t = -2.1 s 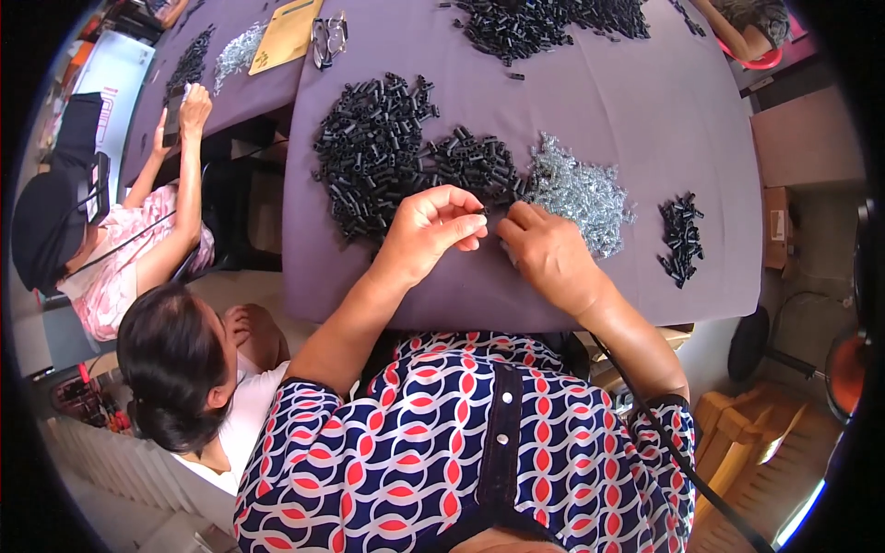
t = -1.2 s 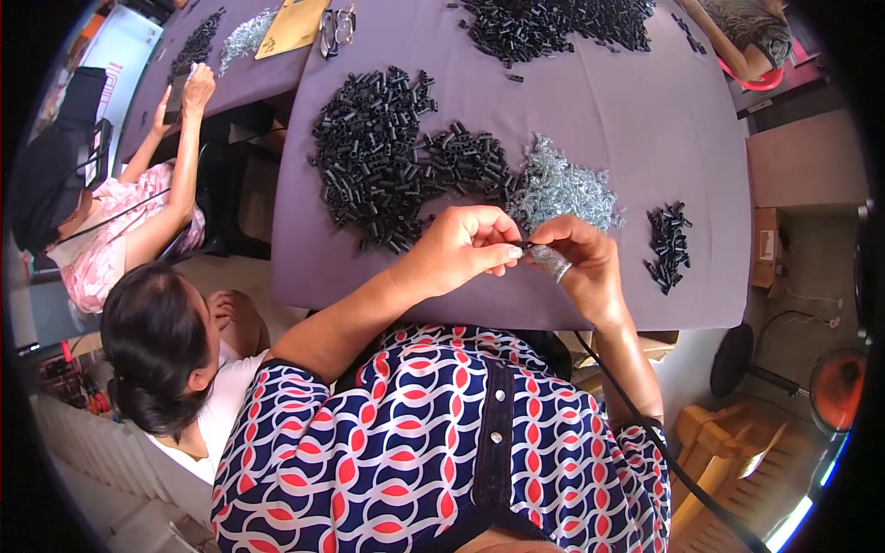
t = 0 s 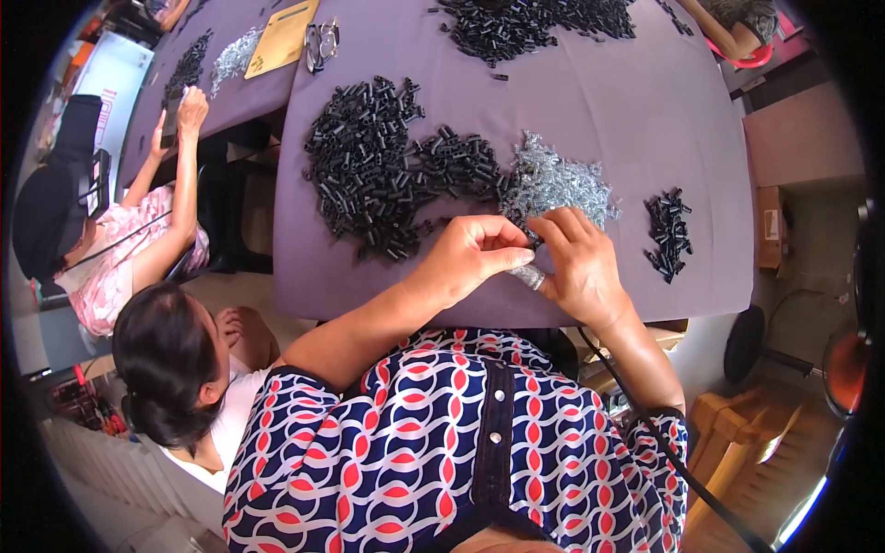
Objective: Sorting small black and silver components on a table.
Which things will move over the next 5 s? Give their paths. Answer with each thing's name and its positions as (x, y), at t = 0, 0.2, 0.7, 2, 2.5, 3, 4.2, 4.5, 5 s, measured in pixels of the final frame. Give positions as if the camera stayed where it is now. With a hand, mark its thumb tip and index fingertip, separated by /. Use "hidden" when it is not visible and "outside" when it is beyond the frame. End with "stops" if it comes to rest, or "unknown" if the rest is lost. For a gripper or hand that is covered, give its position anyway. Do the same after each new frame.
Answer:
small black plastic tube: hidden hidden hidden hidden hidden (505, 227) (518, 270) (497, 242) (450, 194)
left hand: (526, 253)/(526, 246) (525, 258)/(524, 252) (523, 261)/(531, 261) (477, 207)/(476, 196) (482, 217)/(482, 202) (500, 231)/(509, 224) (512, 275)/(522, 268) (488, 248)/(496, 244) (441, 200)/(447, 194)
right hand: (538, 268)/(536, 224) (530, 271)/(536, 234) (531, 271)/(531, 245) (620, 235)/(626, 208) (528, 263)/(519, 251) (555, 270)/(539, 247) (530, 274)/(527, 255) (507, 216)/(499, 203) (468, 209)/(464, 200)

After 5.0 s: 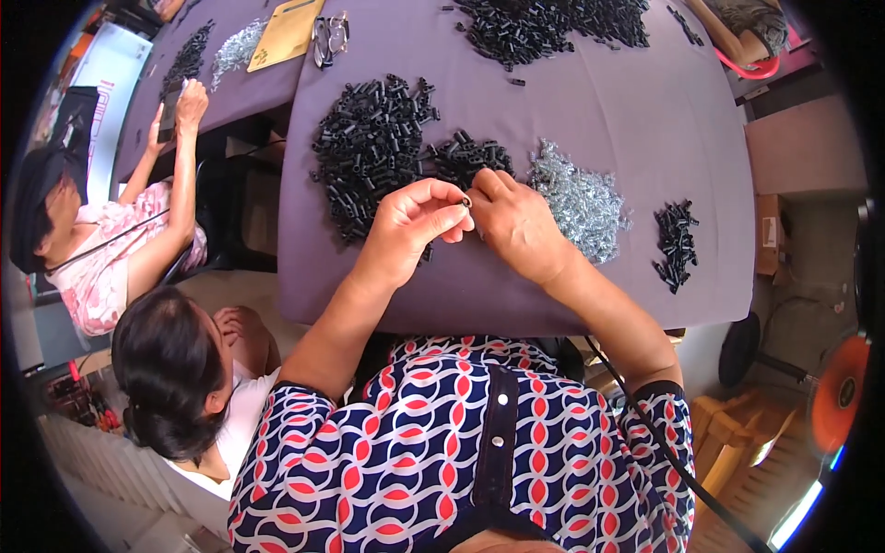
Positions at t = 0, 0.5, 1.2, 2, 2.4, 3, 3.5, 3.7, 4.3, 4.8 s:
small black plastic tube: (466, 203) (519, 240) (520, 253) (531, 271) (540, 256) (546, 254) (551, 253) (553, 252) (553, 266) (556, 279)
left hand: (458, 209)/(463, 202) (513, 248)/(520, 240) (519, 259)/(523, 254) (521, 276)/(525, 269) (530, 263)/(533, 258) (537, 267)/(543, 256) (539, 277)/(543, 278) (540, 257)/(545, 255) (540, 257)/(551, 264) (543, 271)/(558, 277)
right hand: (482, 217)/(478, 208) (546, 254)/(535, 232) (540, 271)/(540, 251) (552, 287)/(543, 275) (557, 274)/(552, 242) (549, 273)/(548, 269) (549, 294)/(556, 278) (545, 288)/(562, 249) (533, 279)/(547, 244) (530, 294)/(543, 256)

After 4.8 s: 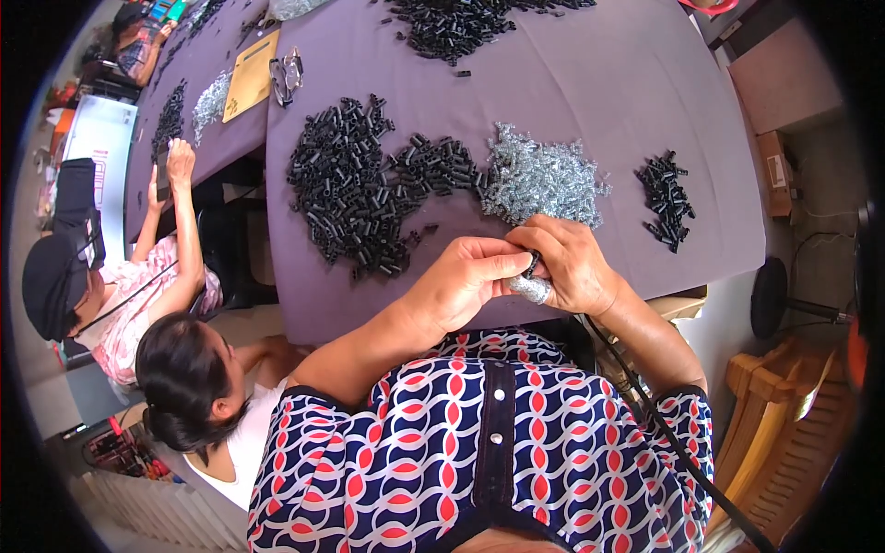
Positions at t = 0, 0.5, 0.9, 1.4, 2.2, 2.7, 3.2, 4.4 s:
left hand: (518, 254)/(535, 257) (527, 267)/(544, 269) (526, 266)/(538, 261) (527, 262)/(532, 260) (519, 253)/(529, 255) (518, 253)/(531, 255) (523, 255)/(535, 256) (457, 187)/(458, 172)
right hand: (510, 279)/(515, 239) (513, 285)/(503, 230) (515, 282)/(508, 214) (532, 265)/(548, 250) (520, 274)/(526, 225) (520, 277)/(518, 239) (521, 271)/(518, 220) (644, 192)/(643, 160)

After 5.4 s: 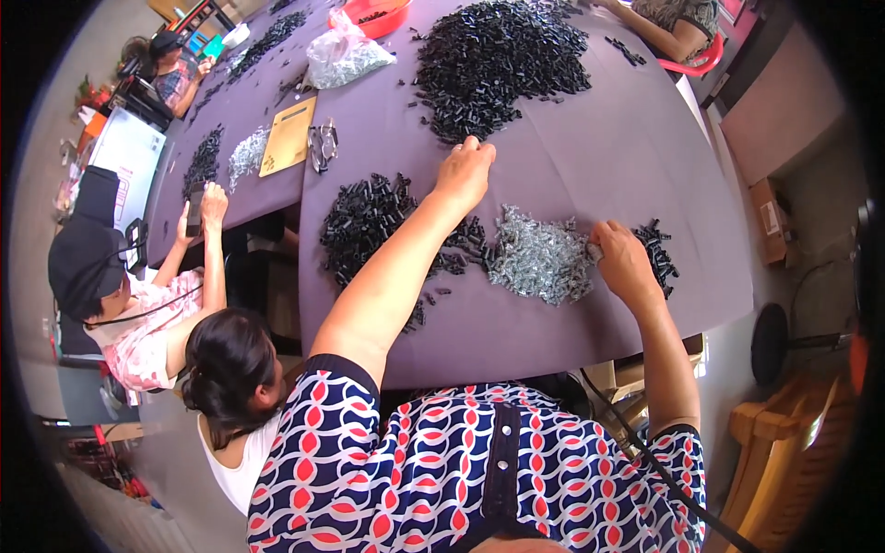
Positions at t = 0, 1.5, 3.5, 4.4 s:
small black plastic tube: hidden hidden (509, 310) (490, 297)
left hand: (481, 167)/(486, 156) (520, 332)/(531, 304) (504, 317)/(509, 304) (490, 304)/(491, 295)
right hand: (605, 245)/(600, 239) (533, 333)/(539, 312) (528, 314)/(528, 300) (520, 383)/(497, 357)

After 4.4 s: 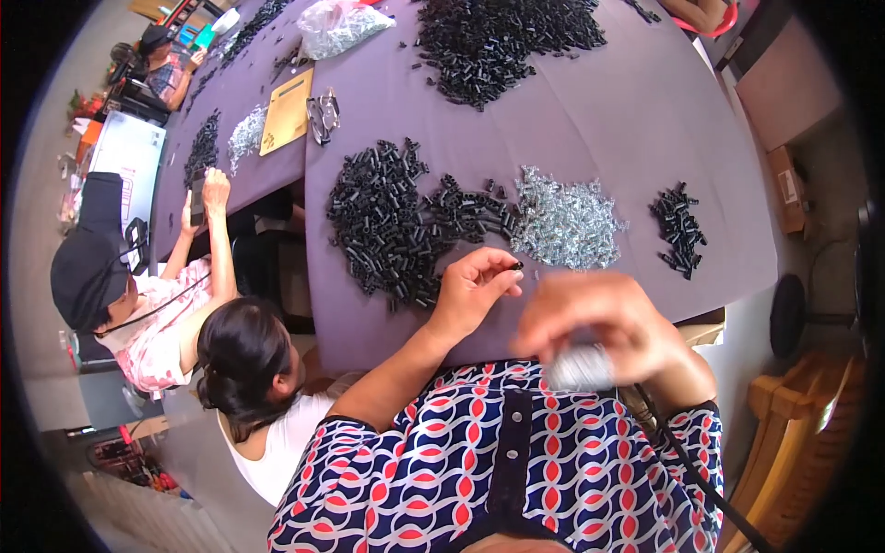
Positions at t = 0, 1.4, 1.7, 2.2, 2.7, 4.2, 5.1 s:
small black plastic tube: (516, 267) (533, 280) (533, 286) (533, 279) (534, 273) stops
handful of black plastic parts: (473, 80) (473, 80) (489, 79) (494, 103) (476, 155) (487, 161) (475, 175)
left hand: (516, 274)/(517, 264) (528, 287)/(529, 279) (528, 295)/(529, 283) (529, 286)/(530, 277) stops
right hand: (554, 372)/(529, 344) (481, 87)/(493, 43) (469, 62)/(491, 35) (482, 98)/(487, 80) (463, 164)/(464, 128) (511, 114)/(518, 85) (468, 153)/(457, 134)

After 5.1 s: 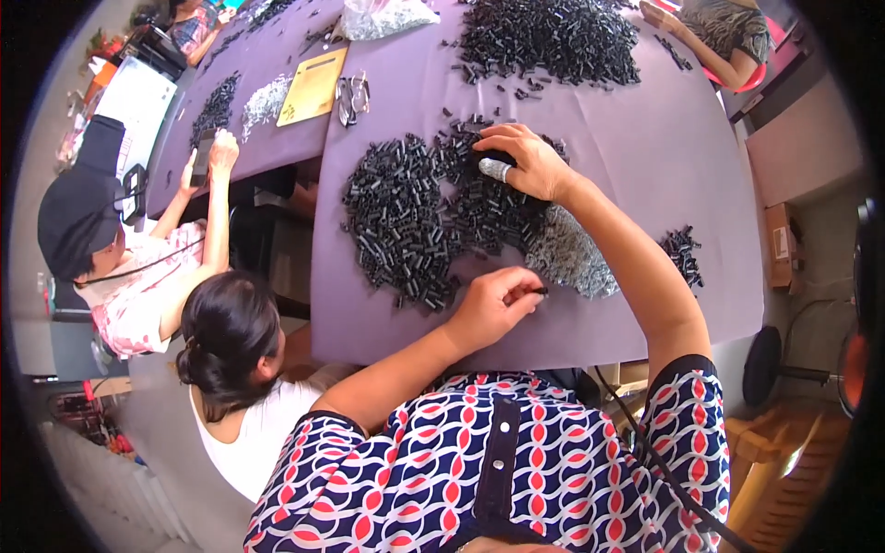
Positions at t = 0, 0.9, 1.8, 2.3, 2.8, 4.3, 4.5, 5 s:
small black plastic tube: (541, 290) (545, 300) (544, 295) (543, 295) (545, 296) (533, 290) (534, 296) (546, 307)
right hand: (488, 163)/(479, 144) (577, 236)/(564, 216) (556, 199)/(548, 185) (543, 234)/(536, 217) (544, 237)/(524, 214) (553, 302)/(549, 282) (553, 308)/(545, 289) (567, 306)/(562, 291)

